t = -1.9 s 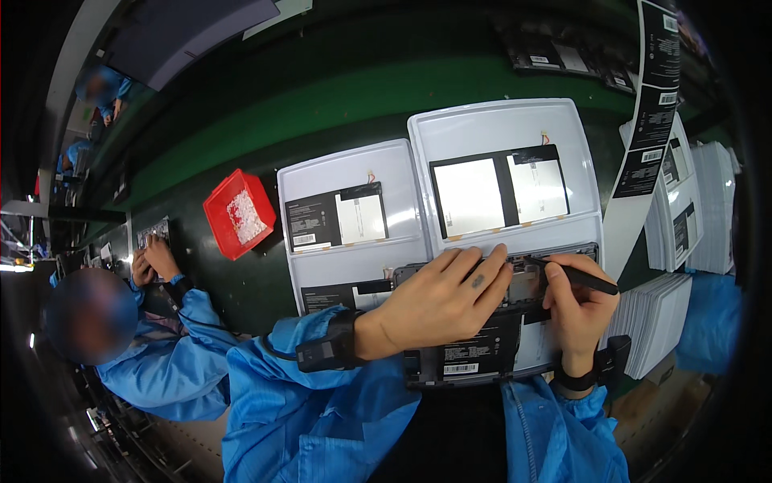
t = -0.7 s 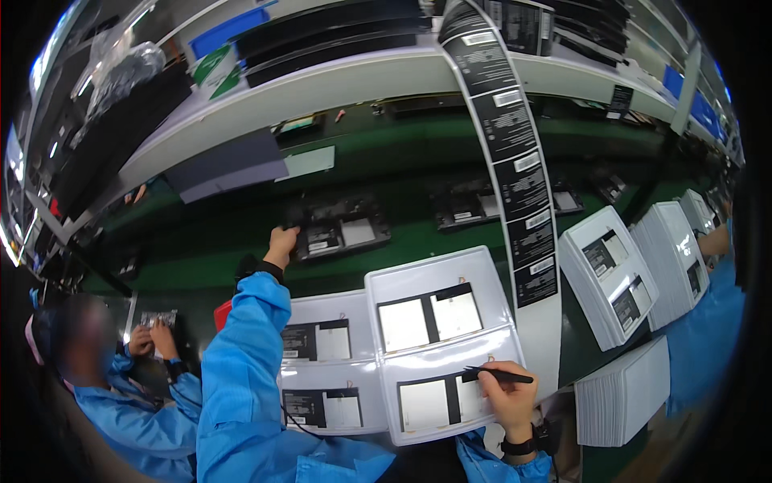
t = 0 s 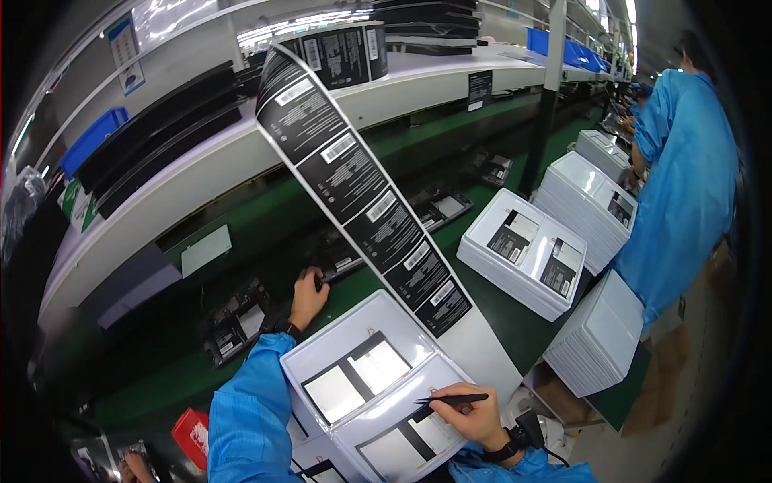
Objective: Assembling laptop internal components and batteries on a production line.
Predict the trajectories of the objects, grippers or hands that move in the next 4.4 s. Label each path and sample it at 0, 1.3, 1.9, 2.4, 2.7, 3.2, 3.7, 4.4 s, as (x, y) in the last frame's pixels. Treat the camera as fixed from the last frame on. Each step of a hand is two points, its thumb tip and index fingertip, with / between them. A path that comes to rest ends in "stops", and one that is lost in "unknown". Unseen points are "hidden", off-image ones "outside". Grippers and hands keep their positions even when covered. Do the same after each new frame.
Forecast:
black tweezers: (454, 398) (449, 410) (425, 410) stops
open laptop chassis with battery: (337, 255) (364, 459) (367, 451) stops
left hand: (324, 285)/(317, 274) (355, 462)/(334, 459) (376, 429)/(370, 419) stops
right hand: (431, 406)/(433, 397) (434, 420)/(431, 409) (409, 418)/(406, 405) (406, 417)/(403, 407) stops

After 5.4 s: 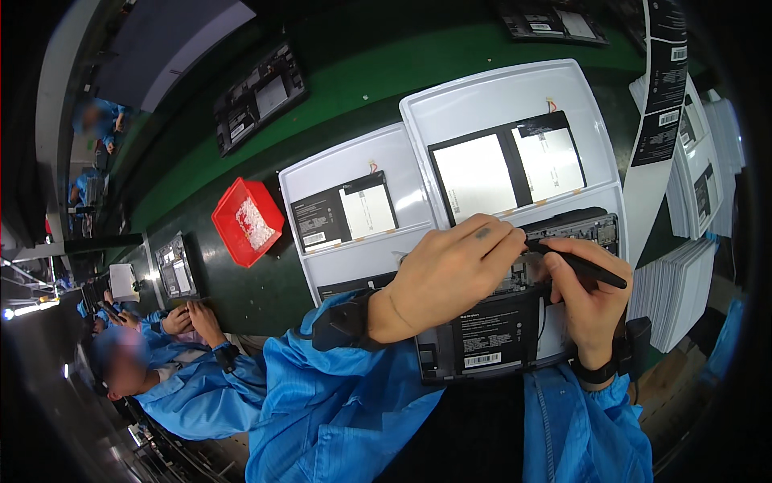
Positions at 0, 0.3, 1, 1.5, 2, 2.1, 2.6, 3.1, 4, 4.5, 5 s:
black tweezers: (579, 263) (582, 261) (583, 262) (582, 265) (581, 262) (577, 263) (606, 261) (592, 253) (591, 250) (592, 246) (591, 243)
left hand: (508, 257)/(517, 237) (509, 257)/(517, 237) (510, 257)/(519, 237) (510, 257)/(519, 236) (511, 256)/(518, 234) (509, 256)/(518, 234) (372, 237)/(380, 204) (478, 253)/(479, 224) (523, 252)/(523, 236) (525, 249)/(521, 233) (506, 264)/(523, 241)
right hand: (550, 261)/(551, 242) (555, 260)/(557, 240) (555, 260)/(557, 241) (554, 262)/(556, 244) (552, 259)/(554, 238) (550, 260)/(552, 240) (584, 263)/(583, 242) (576, 252)/(577, 235) (574, 247)/(573, 233) (571, 244)/(571, 230) (569, 239)/(571, 227)

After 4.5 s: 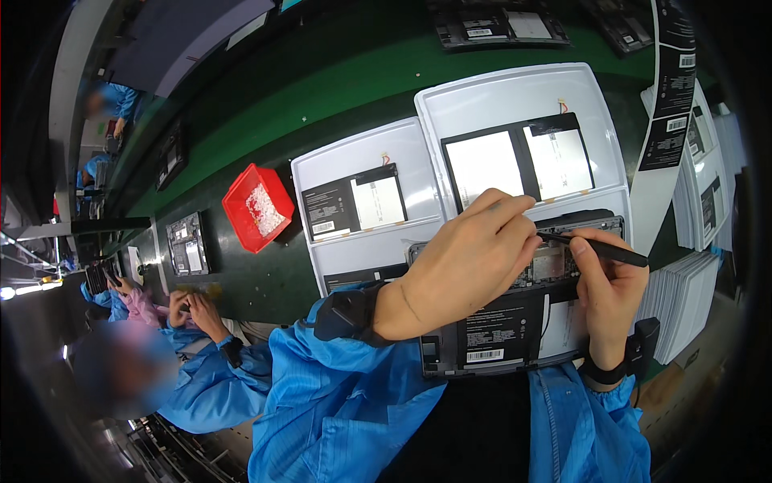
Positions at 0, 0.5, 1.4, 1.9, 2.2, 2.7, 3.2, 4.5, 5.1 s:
black tweezers: (597, 248) (596, 244) (582, 259) (586, 259) (605, 246) (644, 253) (600, 257) (604, 279) (586, 256)
open laptop chassis with battery: (520, 297) (519, 297) (519, 297) (519, 300) (514, 292) (272, 120) (251, 100) stops
open laptop chassis with battery: (498, 22) (498, 22) (498, 22) (498, 22) (498, 22) (498, 22) (498, 22) (500, 280) (509, 295)
left hand: (531, 247)/(528, 230) (512, 261)/(529, 239) unknown
right hand: (576, 245)/(577, 231) (575, 239)/(577, 228) (557, 259)/(558, 240) (563, 255)/(564, 236) (582, 243)/(580, 227) (625, 244)/(627, 229) (572, 248)/(578, 238) (571, 282)/(585, 259) (554, 254)/(563, 234)

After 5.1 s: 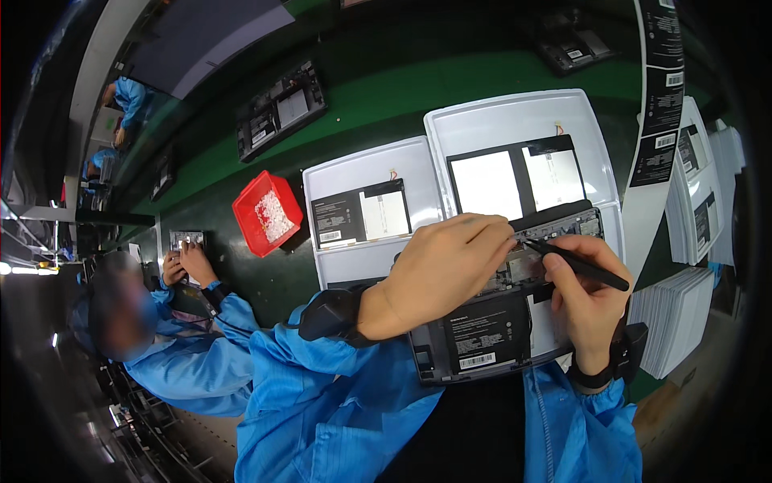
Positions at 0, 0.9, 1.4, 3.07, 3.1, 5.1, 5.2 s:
black tweezers: (578, 263) (564, 261) (586, 261) (581, 250) (581, 250) (563, 256) (563, 257)
open laptop chassis with battery: (507, 299) (486, 276) (488, 282) stops
left hand: (506, 252)/(506, 234) (494, 260)/(500, 236) (424, 241)/(432, 221) (493, 263)/(507, 234) (493, 263)/(507, 234) (490, 272)/(501, 248) (490, 271)/(500, 247)
right hand: (548, 261)/(557, 244) (534, 260)/(540, 243) (560, 259)/(567, 244) (554, 248)/(557, 234) (554, 247)/(558, 234) (534, 256)/(539, 240) (533, 256)/(539, 240)

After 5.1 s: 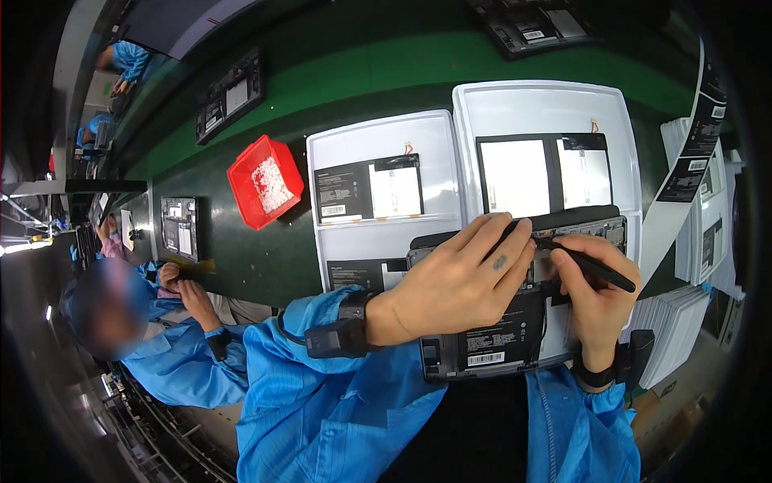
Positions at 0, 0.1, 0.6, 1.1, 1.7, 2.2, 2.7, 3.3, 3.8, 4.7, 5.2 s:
black tweezers: (587, 263) (587, 264) (600, 255) (670, 269) (612, 266) (606, 251) (651, 368) (629, 266) (600, 240) (559, 239) (563, 227)
open laptop chassis with battery: (520, 297) (521, 296) (518, 317) (493, 293) (358, 29) (309, 45) stops
open laptop chassis with battery: (533, 24) (533, 24) (533, 24) (533, 24) (533, 24) (526, 2) (652, 108) (528, 293) (536, 289) (620, 330) (618, 360)
left hand: (509, 270)/(524, 245) (510, 269)/(524, 244) (496, 264)/(515, 239) (396, 282)/(397, 241) (338, 42)/(320, 26) (457, 28)/(439, 15) (363, 111)/(380, 94) (524, 245)/(522, 216) (529, 224)/(534, 210) (507, 221)/(510, 211) (521, 222)/(527, 209)
right hand: (557, 258)/(565, 242) (556, 258)/(564, 242) (566, 252)/(571, 235) (650, 256)/(654, 237) (588, 263)/(593, 249) (587, 249)/(588, 234) (635, 348)/(657, 328) (599, 261)/(608, 240) (571, 235)/(576, 219) (538, 233)/(542, 215) (537, 224)/(538, 209)

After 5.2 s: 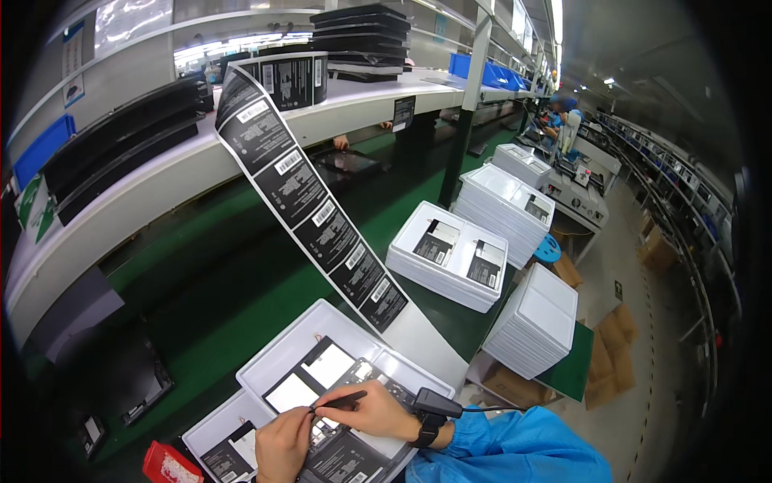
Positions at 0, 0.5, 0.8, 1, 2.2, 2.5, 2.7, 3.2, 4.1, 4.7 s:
black tweezers: (341, 401) (339, 401) (341, 400) (341, 396) (371, 384) (369, 385) stops
open laptop chassis with battery: (356, 435) (357, 445) (364, 447) (379, 444) (324, 445) stops
left hand: (310, 419)/(308, 411) (310, 421)/(303, 411) (304, 418)/(301, 414) (292, 415)/(288, 411) (327, 419)/(315, 406) (323, 416)/(315, 406) (323, 417)/(314, 406) (322, 416)/(313, 409) (319, 413)/(311, 409) (320, 434)/(318, 411)
right hand: (323, 413)/(320, 405) (323, 413)/(321, 404) (322, 412)/(320, 402) (324, 410)/(321, 400) (355, 397)/(353, 387) (356, 396)/(352, 386) (353, 396)/(349, 386) (350, 395)/(348, 387) stops

